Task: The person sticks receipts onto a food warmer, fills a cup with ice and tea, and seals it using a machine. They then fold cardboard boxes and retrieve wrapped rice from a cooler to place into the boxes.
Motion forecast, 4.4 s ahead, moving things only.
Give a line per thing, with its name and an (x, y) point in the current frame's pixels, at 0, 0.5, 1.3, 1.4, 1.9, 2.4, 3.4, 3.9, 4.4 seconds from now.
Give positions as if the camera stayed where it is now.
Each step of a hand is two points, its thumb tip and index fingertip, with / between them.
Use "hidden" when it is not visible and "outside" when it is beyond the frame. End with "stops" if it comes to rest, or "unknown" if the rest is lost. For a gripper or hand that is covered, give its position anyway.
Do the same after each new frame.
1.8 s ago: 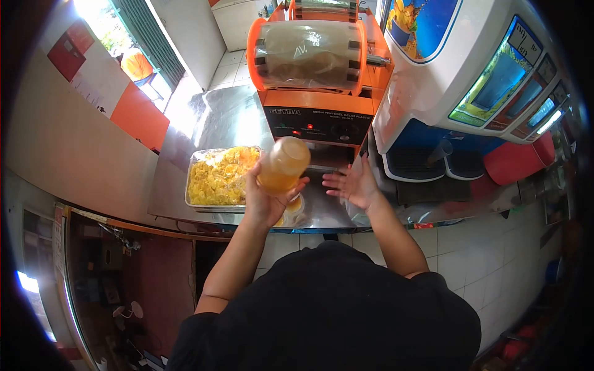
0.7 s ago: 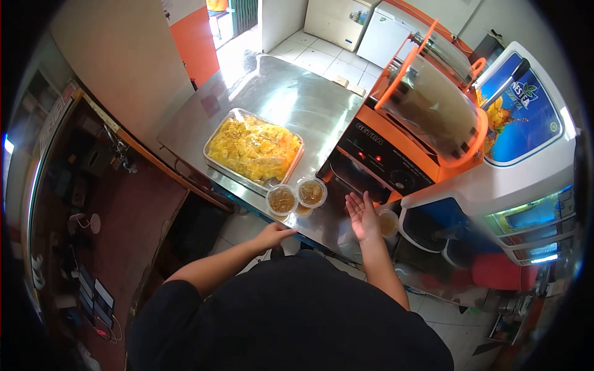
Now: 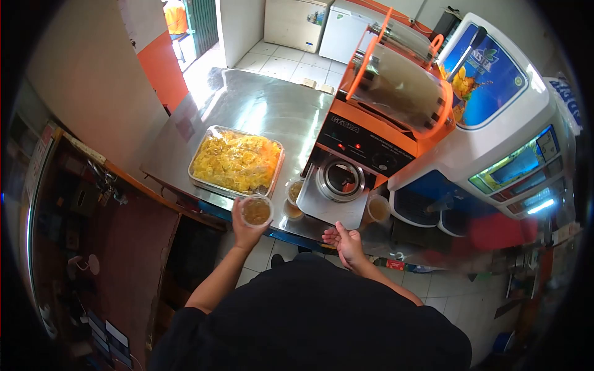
plastic cup of iced tea: (255, 211) (330, 180) (339, 188) (337, 189) (341, 177) stops
roll of clear sealing film: (399, 88) (399, 88) (399, 88) (399, 88) (389, 86) (414, 87) (406, 90) (398, 88) (400, 86)
left hand: (272, 221)/(239, 195) (338, 203)/(309, 144) (338, 218)/(330, 163) (331, 227)/(323, 168) (319, 210)/(297, 164) (325, 190)/(298, 151) (331, 181)/(308, 151) (334, 180)/(302, 143) (407, 143)/(441, 104)
right hand: (339, 222)/(329, 231) (328, 251)/(327, 252) (334, 205)/(355, 169) (332, 207)/(352, 170) (375, 124)/(386, 66) (406, 72)/(388, 64) (396, 84)/(381, 62) (395, 88)/(372, 58) (457, 17)/(474, 15)

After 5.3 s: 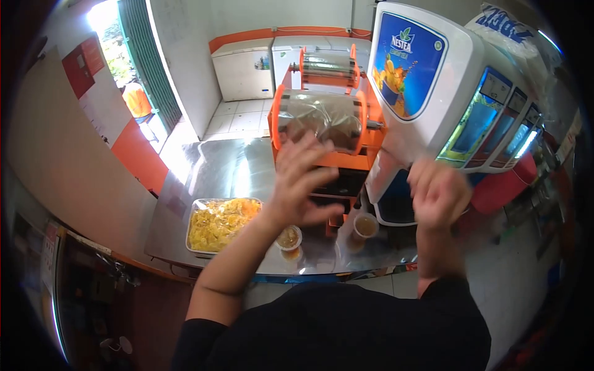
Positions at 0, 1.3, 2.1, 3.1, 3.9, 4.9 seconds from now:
plastic cup of iced tea: (314, 212) (314, 212) (314, 212) (272, 230) (247, 260) (323, 248)
left hand: (345, 203)/(338, 168) (297, 239)/(272, 222) (309, 229)/(302, 226) (253, 223)/(273, 214) (226, 260)/(253, 249) (330, 260)/(332, 239)
right hand: (451, 158)/(438, 184) (331, 230)/(340, 216) (352, 221)/(353, 210) (342, 229)/(322, 251) (316, 124)/(308, 88) (368, 215)/(375, 202)

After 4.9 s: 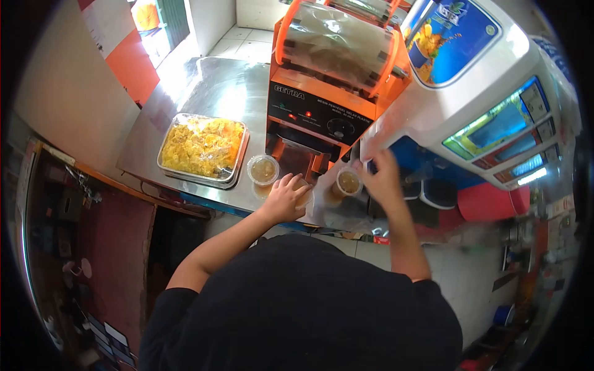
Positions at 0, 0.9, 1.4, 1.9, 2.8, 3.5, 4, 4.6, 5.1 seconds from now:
plastic cup of iced tea: (347, 183) (305, 265) (269, 369) outside hidden hidden hidden hidden hidden
plastic cup of iced tea: (299, 193) (285, 244) outside outside hidden hidden hidden hidden hidden
plastic cup of iced tea: (263, 173) (266, 194) (263, 208) (180, 333) hidden hidden hidden hidden hidden
left hand: (303, 208)/(311, 185) (302, 254)/(293, 235) outside outside unknown
right hand: (358, 171)/(370, 159) (292, 224)/(254, 199) (254, 227)/(230, 217) (185, 340)/(168, 330) unknown

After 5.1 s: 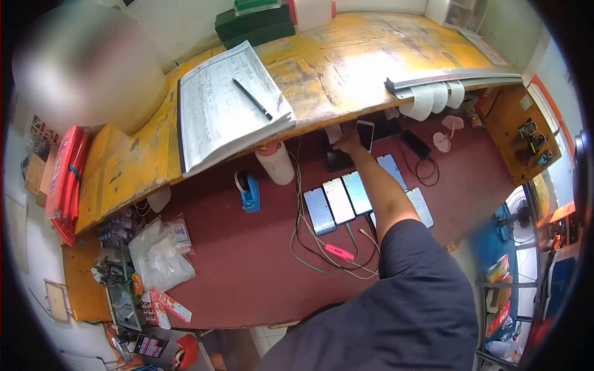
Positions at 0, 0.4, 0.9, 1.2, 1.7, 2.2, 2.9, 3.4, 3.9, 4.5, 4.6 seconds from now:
long printed paper receipt: (334, 134) (336, 132) (277, 350) outside (449, 210) (470, 98) (461, 92) stops
small paper order slip: hidden hidden hidden hidden (324, 362) (389, 315) (321, 292) (288, 286) (286, 286) hidden hidden
pink highlighter: (339, 251) (339, 251) (339, 251) (339, 251) (339, 251) (339, 251) (339, 251) (340, 255) (345, 241) (295, 291) (293, 292)
right hand: (331, 145)/(340, 128) (336, 138)/(335, 132) (271, 331)/(262, 319) (312, 352)/(304, 337) (451, 191)/(459, 161) (471, 79)/(471, 83) (413, 195)/(413, 181) (350, 259)/(350, 250) (342, 240)/(344, 231) (302, 287)/(303, 279) (301, 286)/(301, 280)

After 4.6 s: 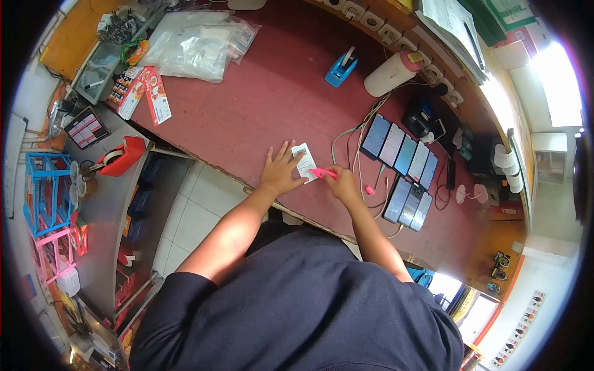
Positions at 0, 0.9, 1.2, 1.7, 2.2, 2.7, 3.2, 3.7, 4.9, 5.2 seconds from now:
small paper order slip: hidden (304, 162) (307, 164) (353, 185) (360, 196) (214, 304) outside outside hidden hidden
pink highlighter: (324, 173) (317, 172) (361, 186) (384, 198) (394, 204) (387, 247) hidden hidden hidden hidden
right hand: (324, 175)/(326, 171) (319, 175)/(321, 169) (360, 186)/(361, 183) (386, 195)/(383, 198) (378, 193)/(375, 190) (233, 283)/(227, 277) (164, 352)/(162, 350) outside outside outside

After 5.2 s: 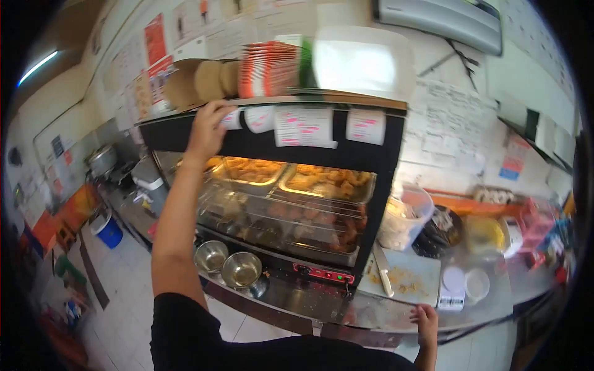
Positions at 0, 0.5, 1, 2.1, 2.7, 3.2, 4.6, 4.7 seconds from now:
small paper order slip: (229, 118) (245, 118) (229, 119) (229, 119) (229, 119) hidden hidden hidden
left hand: (229, 121)/(232, 107) (248, 125)/(255, 103) (236, 166)/(226, 115) (258, 124)/(274, 104) (373, 275)/(368, 253) (487, 265)/(475, 263) unknown
right hand: (419, 308)/(416, 307) (416, 306)/(412, 306) (435, 302)/(432, 300) (411, 324)/(409, 322) (497, 299)/(496, 298) unknown

